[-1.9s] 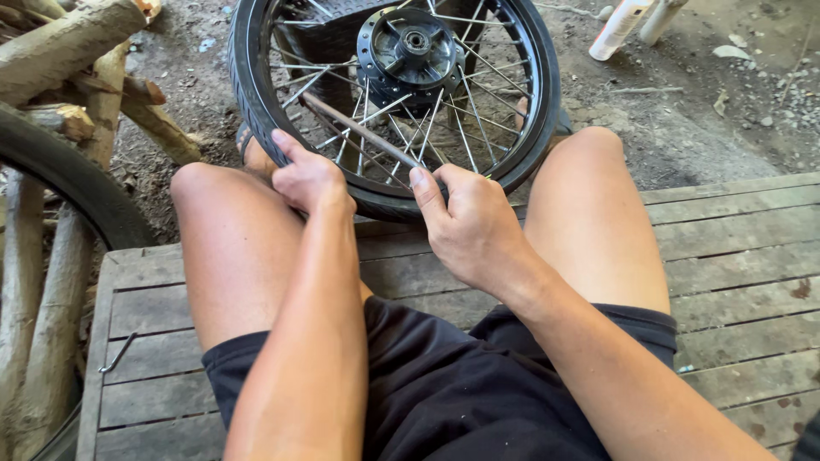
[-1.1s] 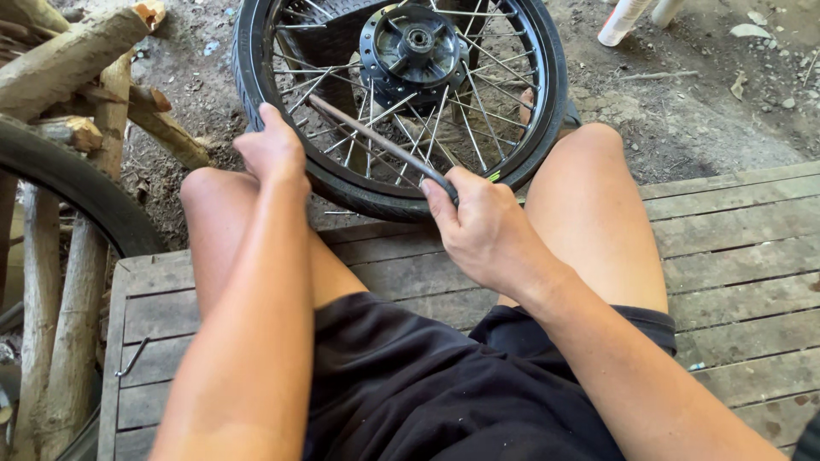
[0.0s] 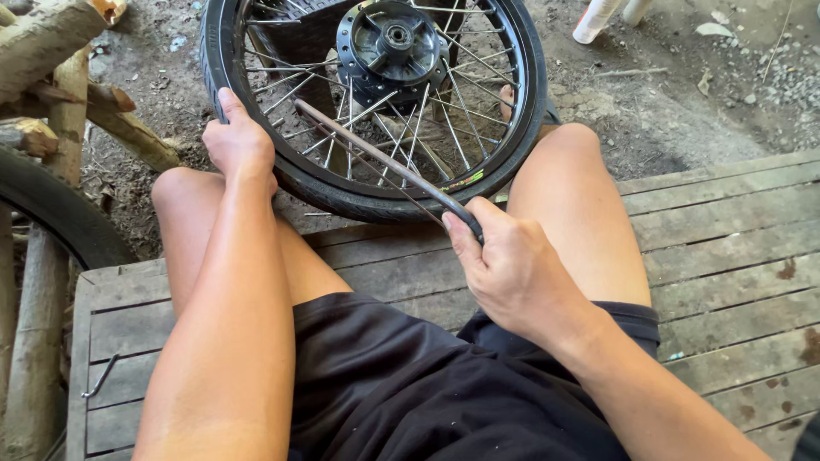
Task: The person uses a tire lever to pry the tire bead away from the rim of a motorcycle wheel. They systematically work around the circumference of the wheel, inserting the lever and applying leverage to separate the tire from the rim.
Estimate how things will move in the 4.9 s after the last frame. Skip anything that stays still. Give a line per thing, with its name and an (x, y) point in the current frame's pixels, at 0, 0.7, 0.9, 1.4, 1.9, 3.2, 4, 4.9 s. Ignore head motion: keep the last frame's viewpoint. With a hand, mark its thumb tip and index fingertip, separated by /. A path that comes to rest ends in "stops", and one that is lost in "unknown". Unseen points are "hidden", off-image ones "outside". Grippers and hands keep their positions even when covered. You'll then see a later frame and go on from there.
rusty hacksaw with black handle: (397, 172) (372, 152) (371, 144) (369, 132) (339, 111) (359, 142) stops
right hand: (447, 221)/(460, 236) (416, 194)/(437, 214) (413, 183)/(433, 202) (403, 162)/(423, 186) (362, 134)/(385, 159) (401, 182)/(423, 200) (399, 171)/(422, 192) (390, 171)/(413, 190)

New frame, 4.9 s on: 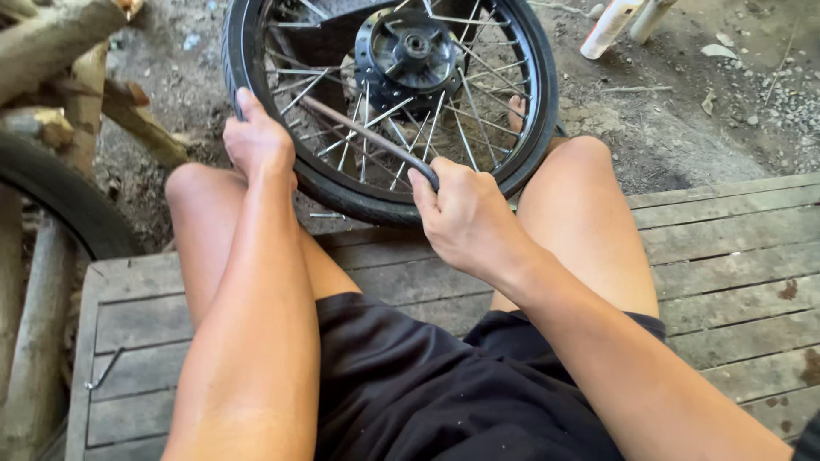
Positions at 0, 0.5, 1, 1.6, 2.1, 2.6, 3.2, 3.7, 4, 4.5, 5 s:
rusty hacksaw with black handle: (377, 141) (364, 137) (415, 174) (347, 129) (386, 151) (361, 125) (405, 148) (330, 111) (386, 140) (326, 117) (417, 165)
right hand: (409, 173)/(430, 193) (394, 168)/(415, 188) (471, 228)/(486, 245) (371, 150)/(392, 169) (436, 199)/(459, 217) (398, 163)/(414, 179) (459, 194)/(472, 219) (346, 129)/(365, 145) (434, 180)/(457, 201) (343, 138)/(365, 150) (474, 214)/(491, 233)

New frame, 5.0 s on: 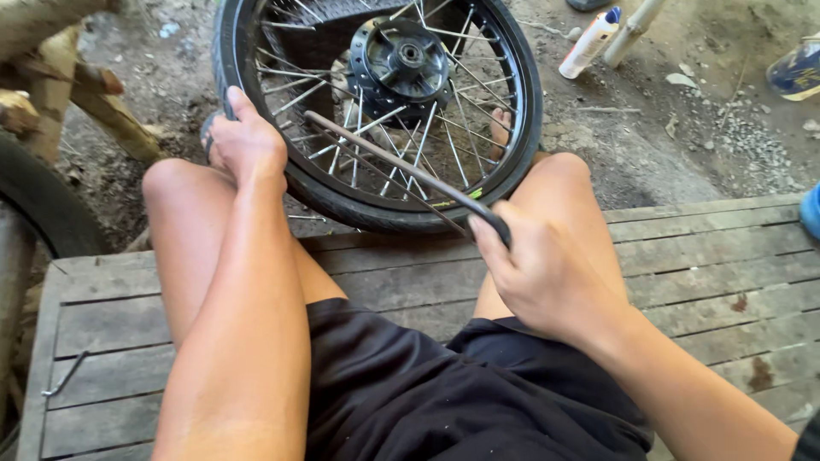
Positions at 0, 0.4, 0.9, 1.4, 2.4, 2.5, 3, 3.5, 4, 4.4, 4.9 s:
rusty hacksaw with black handle: (415, 177) (324, 126) (418, 179) (320, 124) (350, 131) (379, 149) (327, 128) (412, 180) (313, 109) (418, 175) (321, 119)
left hand: (232, 88)/(237, 122) (225, 90)/(229, 118) (230, 88)/(237, 119) (223, 90)/(228, 118) (234, 88)/(234, 121) (232, 87)/(237, 121) (227, 88)/(216, 116) (232, 88)/(236, 122) (221, 87)/(210, 111) (232, 84)/(236, 117) (228, 94)/(234, 115)
right hand: (469, 226)/(484, 244) (341, 147)/(361, 162) (475, 231)/(484, 242) (334, 141)/(353, 160) (374, 163)/(391, 171) (423, 189)/(445, 206) (344, 152)/(362, 168) (469, 233)/(482, 251) (325, 120)/(344, 136) (473, 228)/(480, 240) (332, 129)/(351, 136)

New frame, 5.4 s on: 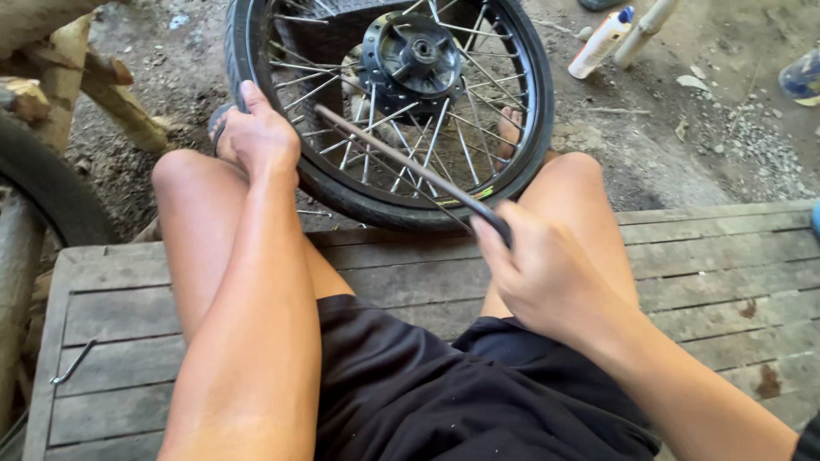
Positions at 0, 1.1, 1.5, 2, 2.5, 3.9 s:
rusty hacksaw with black handle: (420, 173) (340, 113) (392, 142) (339, 111) (433, 176) (365, 133)
left hand: (246, 79)/(249, 111) (246, 81)/(223, 104) (253, 78)/(250, 107) (243, 80)/(224, 106) (248, 78)/(254, 108) (246, 81)/(249, 106)
right hand: (480, 232)/(491, 244) (353, 129)/(369, 142) (433, 187)/(450, 200) (353, 130)/(368, 145) (490, 233)/(501, 251) (381, 163)/(402, 178)

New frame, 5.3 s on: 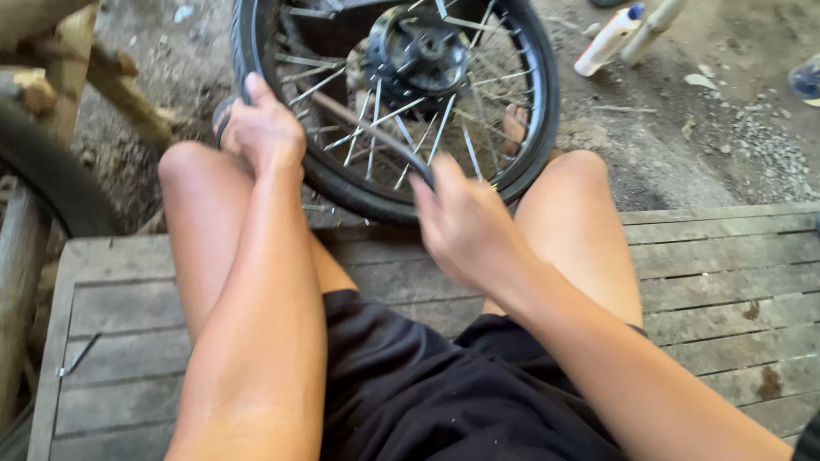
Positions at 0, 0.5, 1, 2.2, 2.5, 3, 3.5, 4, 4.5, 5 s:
black spoked motorcycle wheel with tire: (406, 61) (401, 64) (407, 64) (403, 63) (414, 69) (401, 62) (404, 62) (404, 63) (411, 63) (425, 62)
rusty hacksaw with black handle: (382, 138) (340, 112) (425, 169) (358, 122) (355, 118) (360, 138) (391, 151) (335, 107) (410, 132) (454, 132)
left hand: (251, 77)/(250, 107) (248, 81)/(232, 106) (250, 74)/(251, 101) (245, 76)/(224, 102) (254, 78)/(239, 104) (248, 81)/(234, 105) (250, 78)/(246, 105) (250, 81)/(226, 108) (253, 79)/(258, 111) (282, 106)/(270, 108)
right hand: (417, 188)/(438, 191) (355, 136)/(373, 141) (482, 232)/(489, 225) (379, 155)/(395, 158) (365, 148)/(386, 148) (394, 186)/(412, 183) (444, 214)/(458, 212) (347, 124)/(367, 132) (454, 166)/(462, 175) (499, 175)/(504, 177)

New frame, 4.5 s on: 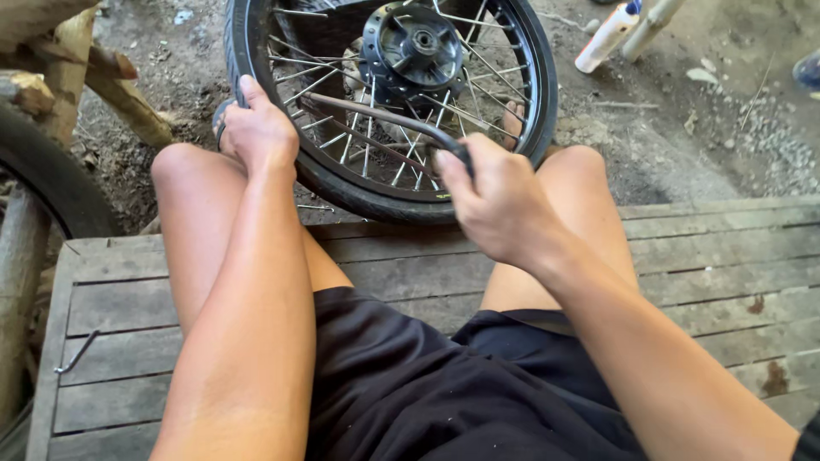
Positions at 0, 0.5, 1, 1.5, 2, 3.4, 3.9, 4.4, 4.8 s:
black spoked motorcycle wheel with tire: (402, 59) (417, 58) (411, 58) (402, 68) (399, 64) (384, 66) (390, 60) (382, 62) (380, 65)
rusty hacksaw with black handle: (396, 125) (441, 125) (453, 100) (404, 89) (399, 89) (380, 94) (393, 83) (367, 83) (352, 72)
left hand: (244, 76)/(250, 108) (273, 103)/(262, 106) (251, 68)/(273, 106) (230, 27)/(226, 74) (228, 30)/(245, 79) (214, 51)/(207, 74) (287, 80)/(228, 47) (308, 84)/(205, 43) (308, 91)/(202, 46)
right hand: (441, 159)/(450, 168) (487, 168)/(493, 171) (495, 139)/(496, 143) (443, 138)/(448, 136) (441, 141)/(446, 140) (422, 144)/(433, 143) (434, 129)/(447, 141) (409, 135)/(429, 139) (379, 107)/(399, 115)

